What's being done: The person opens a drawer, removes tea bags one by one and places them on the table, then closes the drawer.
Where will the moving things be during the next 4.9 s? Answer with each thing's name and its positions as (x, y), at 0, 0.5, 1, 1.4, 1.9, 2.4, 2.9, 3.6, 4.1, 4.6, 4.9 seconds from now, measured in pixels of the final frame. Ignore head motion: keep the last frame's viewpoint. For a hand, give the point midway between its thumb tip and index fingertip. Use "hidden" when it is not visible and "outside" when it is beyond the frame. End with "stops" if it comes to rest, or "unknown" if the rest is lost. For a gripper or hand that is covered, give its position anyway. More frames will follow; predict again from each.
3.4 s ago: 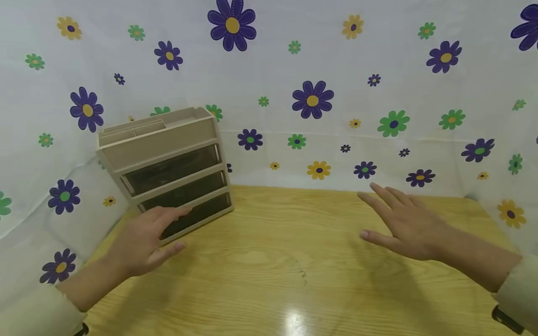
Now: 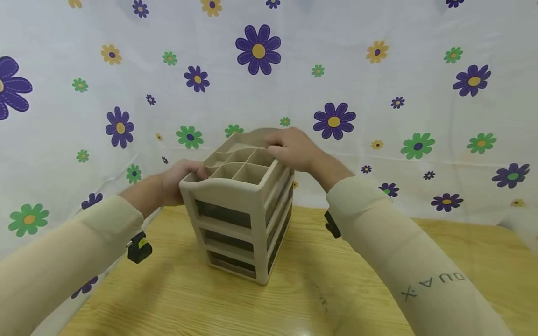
beige three-drawer organizer: (244, 207) (303, 205) (358, 200) (352, 206) (342, 200) (351, 187) (354, 181) stops
translucent drawer with yellow handle: (231, 215) (231, 215) (231, 215) (231, 215) (231, 215) (231, 215) (231, 215) (231, 215) (231, 215) (360, 193) (361, 193)
left hand: (209, 178) (266, 180) (316, 166) (308, 170) (289, 135) (304, 155) (310, 145) (303, 147) (304, 139) (306, 147) (306, 147)
right hand: (268, 152) (315, 152) (344, 152) (358, 179) (371, 173) (378, 135) (390, 144) (390, 141) (344, 186) (343, 181) (342, 179)

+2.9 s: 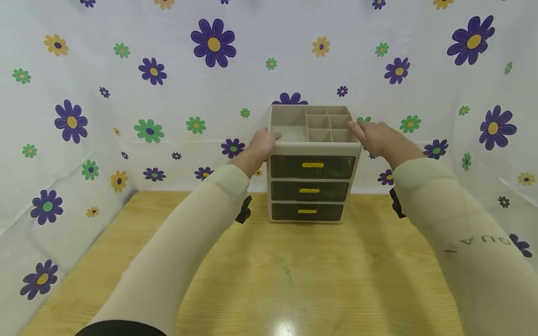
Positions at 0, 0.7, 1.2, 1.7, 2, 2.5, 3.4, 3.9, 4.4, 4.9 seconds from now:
translucent drawer with yellow handle: (312, 167) (312, 167) (312, 167) (308, 165) (309, 166) (310, 166) (310, 168) (312, 178) (313, 186) (314, 193)
right hand: (339, 130) (339, 128) (300, 168) (300, 164) (299, 163) (300, 164) (298, 165) (299, 177) (302, 190) (303, 201)

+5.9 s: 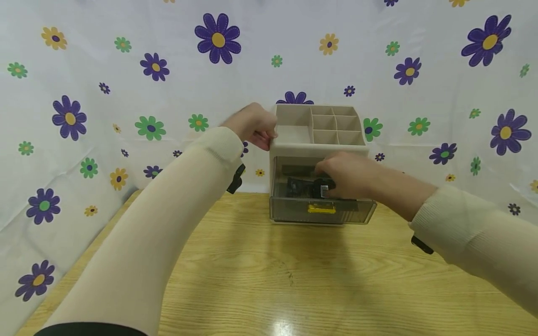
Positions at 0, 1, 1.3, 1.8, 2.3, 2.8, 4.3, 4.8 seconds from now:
black tea bag packet: (326, 188) (325, 189) (326, 186) (347, 142) (386, 140) (381, 193) hidden hidden
right hand: (310, 185) (318, 187) (321, 182) (344, 150) (380, 150) (372, 193) unknown

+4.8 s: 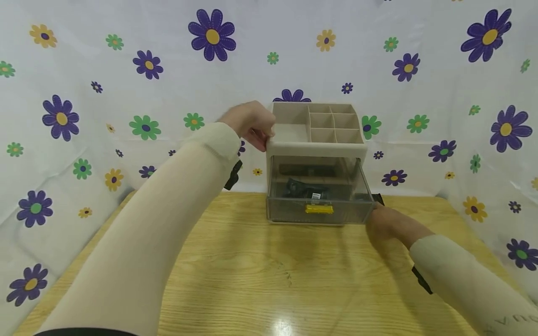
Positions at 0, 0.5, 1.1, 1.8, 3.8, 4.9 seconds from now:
black tea bag packet: (306, 190) (306, 190) (306, 190) (303, 186) (415, 160) (397, 201)

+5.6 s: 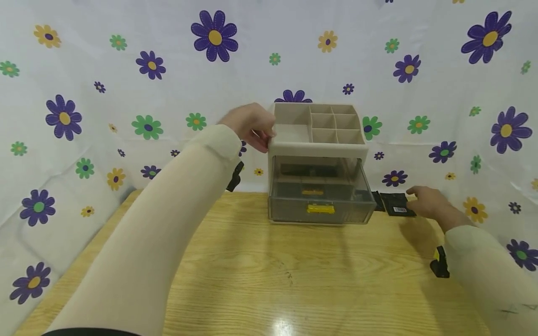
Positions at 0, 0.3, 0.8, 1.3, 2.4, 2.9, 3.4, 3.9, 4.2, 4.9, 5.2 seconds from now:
translucent drawer with yellow handle: (319, 197) (319, 197) (319, 197) (320, 197) (318, 185) (317, 180) (318, 179) (316, 171) stops
right hand: (390, 193) (385, 172) (346, 156) (302, 209) (300, 193) (300, 185) (301, 184) (302, 173) (302, 174) (302, 191) (301, 190)

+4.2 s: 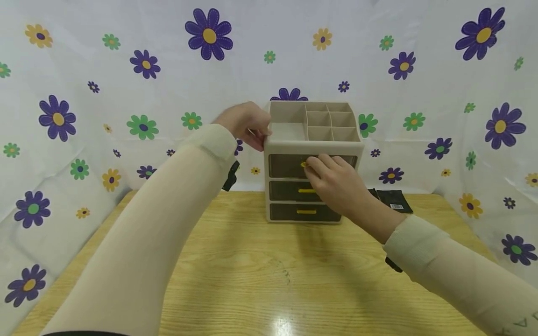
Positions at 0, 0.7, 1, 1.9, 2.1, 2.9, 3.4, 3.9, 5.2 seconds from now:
translucent drawer with yellow handle: (308, 191) (308, 191) (308, 191) (310, 203) (312, 206) (314, 219) stops
right hand: (298, 172) (298, 189) (298, 188) (300, 207) (303, 210) (302, 227) (303, 228) (303, 204) (316, 186)

